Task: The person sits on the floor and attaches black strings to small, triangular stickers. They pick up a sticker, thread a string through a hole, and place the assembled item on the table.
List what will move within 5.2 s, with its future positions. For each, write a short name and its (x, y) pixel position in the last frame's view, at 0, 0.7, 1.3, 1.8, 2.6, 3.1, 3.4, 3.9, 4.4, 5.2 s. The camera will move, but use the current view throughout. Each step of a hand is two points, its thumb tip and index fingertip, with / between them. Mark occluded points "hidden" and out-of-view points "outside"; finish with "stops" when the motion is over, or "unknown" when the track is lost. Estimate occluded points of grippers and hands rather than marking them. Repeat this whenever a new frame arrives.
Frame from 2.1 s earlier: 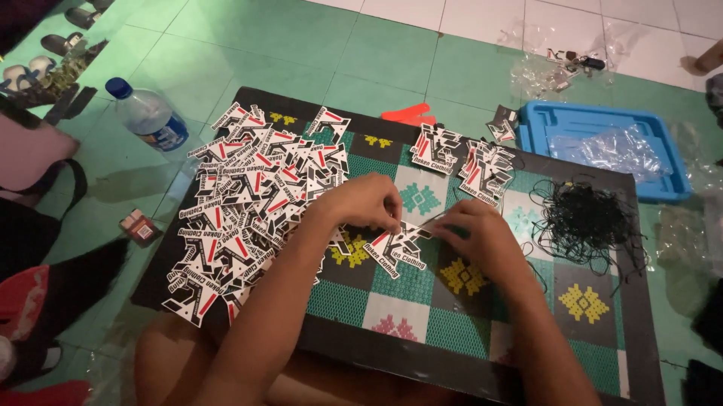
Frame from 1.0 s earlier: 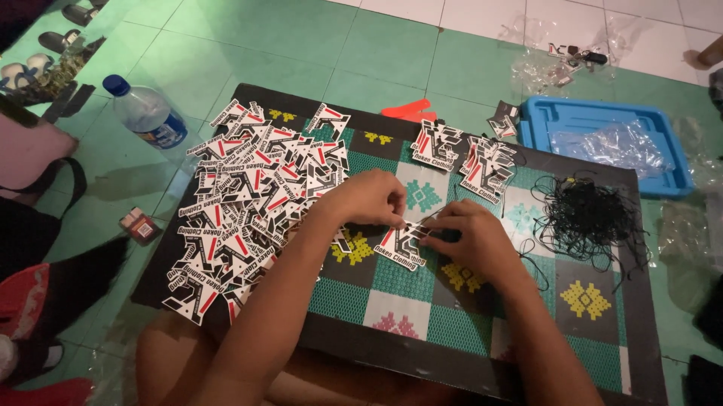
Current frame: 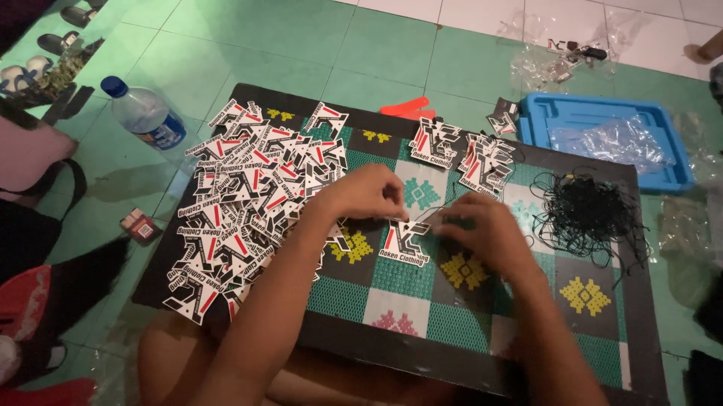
white, black and red logo sticker: (327, 118) (327, 118) (327, 118) (327, 118) (331, 125) (332, 120) (333, 100) (347, 79) (439, 155) (433, 174)
thin black string: hidden (465, 232) (515, 236) (519, 230) (506, 223) (501, 214) (505, 220) (499, 219) (481, 209) (505, 190)
left hand: (402, 212)/(396, 215) (347, 148)/(331, 128) (345, 140)/(329, 110) (352, 140)/(321, 111) (353, 141)/(330, 119) (358, 136)/(346, 115) (363, 116)/(353, 97) (372, 102)/(363, 99) (429, 168)/(449, 166) (431, 168)/(432, 162)
right hand: (444, 227)/(444, 219) (464, 235)/(459, 228) (514, 219)/(515, 219) (529, 208)/(532, 206) (515, 208)/(519, 206) (524, 205)/(526, 203) (522, 204)/(525, 201) (510, 201)/(507, 189) (479, 196)/(480, 189) (550, 180)/(537, 194)

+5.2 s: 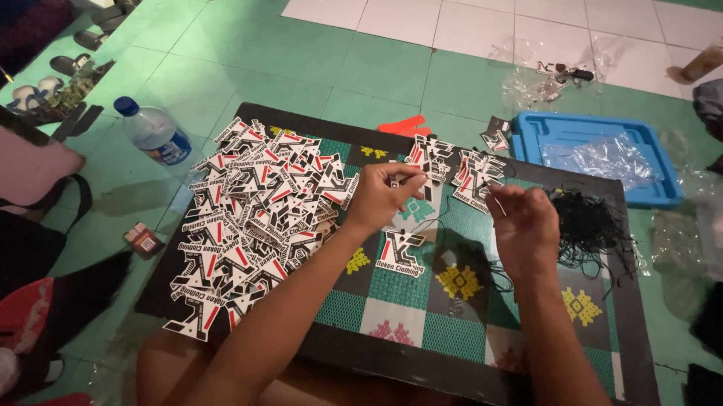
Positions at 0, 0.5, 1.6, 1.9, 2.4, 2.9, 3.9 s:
white, black and red logo sticker: (416, 183) (418, 189) (420, 184) (421, 184) (448, 209) stops
thin black string: (496, 203) (498, 214) (479, 198) (464, 201) (460, 215) stops
left hand: (425, 182)/(426, 177) (430, 190)/(432, 183) (421, 190)/(430, 168) (423, 193)/(432, 172) (444, 227)/(454, 206) stops
right hand: (538, 194)/(526, 207) (552, 199)/(539, 217) (482, 198)/(479, 192) (467, 203)/(465, 199) (461, 217)/(462, 216) stops

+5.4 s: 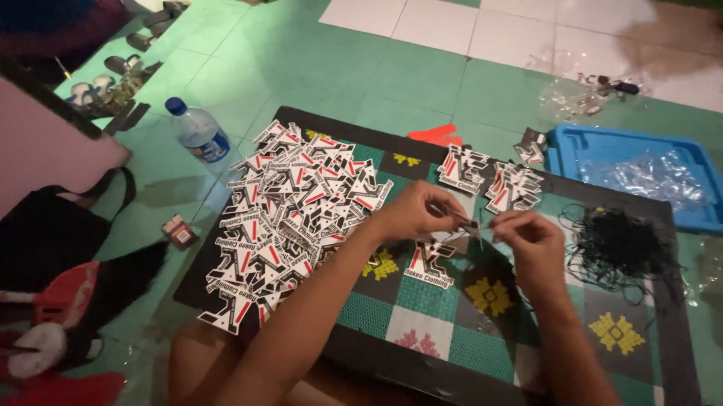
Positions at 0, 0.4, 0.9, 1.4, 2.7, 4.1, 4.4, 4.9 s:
white, black and red logo sticker: (458, 220) (445, 216) (427, 249) (420, 266) (432, 264) stops
white, black and red logo sticker: (374, 195) (374, 195) (374, 195) (374, 195) (374, 195) (383, 197) (396, 183) (430, 194)
thin black string: (482, 233) (473, 233) (460, 234) (459, 234) (459, 231) (470, 229) stops
thin black string: hidden hidden hidden hidden hidden (554, 257) (545, 267) (530, 246)
left hand: (461, 227)/(467, 216) (437, 221)/(448, 204) (425, 244)/(448, 221) (416, 255)/(425, 246) (427, 241)/(431, 240) (394, 203)/(384, 188) (409, 184)/(397, 186) (435, 175)/(429, 180)
right hand: (493, 229)/(502, 231) (562, 207)/(564, 217) (444, 270)/(446, 252) (458, 255)/(453, 248) (445, 259)/(446, 252) (559, 233)/(557, 233) (541, 260)/(540, 257) (553, 234)/(553, 238)

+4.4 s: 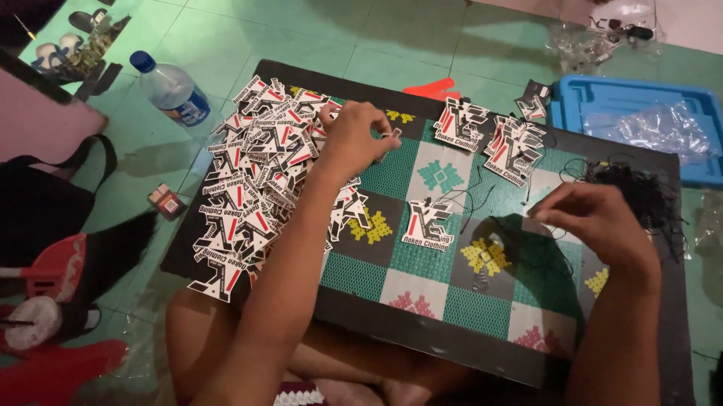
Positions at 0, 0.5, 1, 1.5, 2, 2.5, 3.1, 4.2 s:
white, black and red logo sticker: (384, 140) (420, 149) (460, 177) (463, 190) (445, 152) (459, 169) (462, 159) (475, 174)
thin black string: (542, 226) (528, 204) (477, 196) (476, 196) (510, 211) (526, 207) (489, 184) (484, 188)
left hand: (401, 143)/(388, 145) (427, 130)/(422, 137) (461, 169)/(453, 167) (476, 192)/(479, 176) (451, 149)/(450, 142) (465, 169)/(468, 159) (454, 163)/(461, 129) (468, 182)/(473, 164)
right hand: (539, 219)/(537, 216) (553, 191)/(552, 195) (475, 192)/(478, 178) (477, 184)/(481, 181) (542, 162)/(527, 181) (594, 182)/(572, 195) (491, 183)/(491, 178) (486, 183)/(503, 161)

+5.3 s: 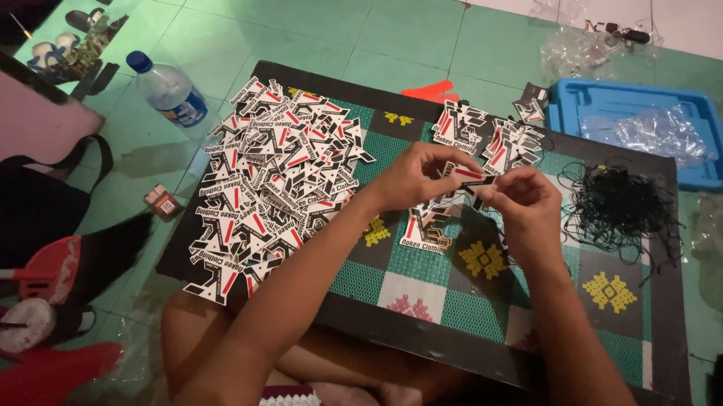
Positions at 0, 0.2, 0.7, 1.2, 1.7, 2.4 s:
white, black and red logo sticker: (470, 184) (472, 183) (442, 169) (494, 253) (483, 238) (459, 267)
thin black string: (489, 189) (496, 186) (484, 197) (523, 245) (517, 247) (502, 235)
left hand: (460, 183)/(484, 172) (458, 182)/(480, 172) (431, 159)/(427, 160) (421, 209)/(410, 211) (481, 260)/(503, 229) (469, 259)/(479, 254)
right hand: (480, 194)/(501, 184) (488, 193)/(508, 185) (584, 167)/(599, 170) (510, 183)/(518, 174) (547, 215)/(553, 210) (561, 211)/(562, 202)

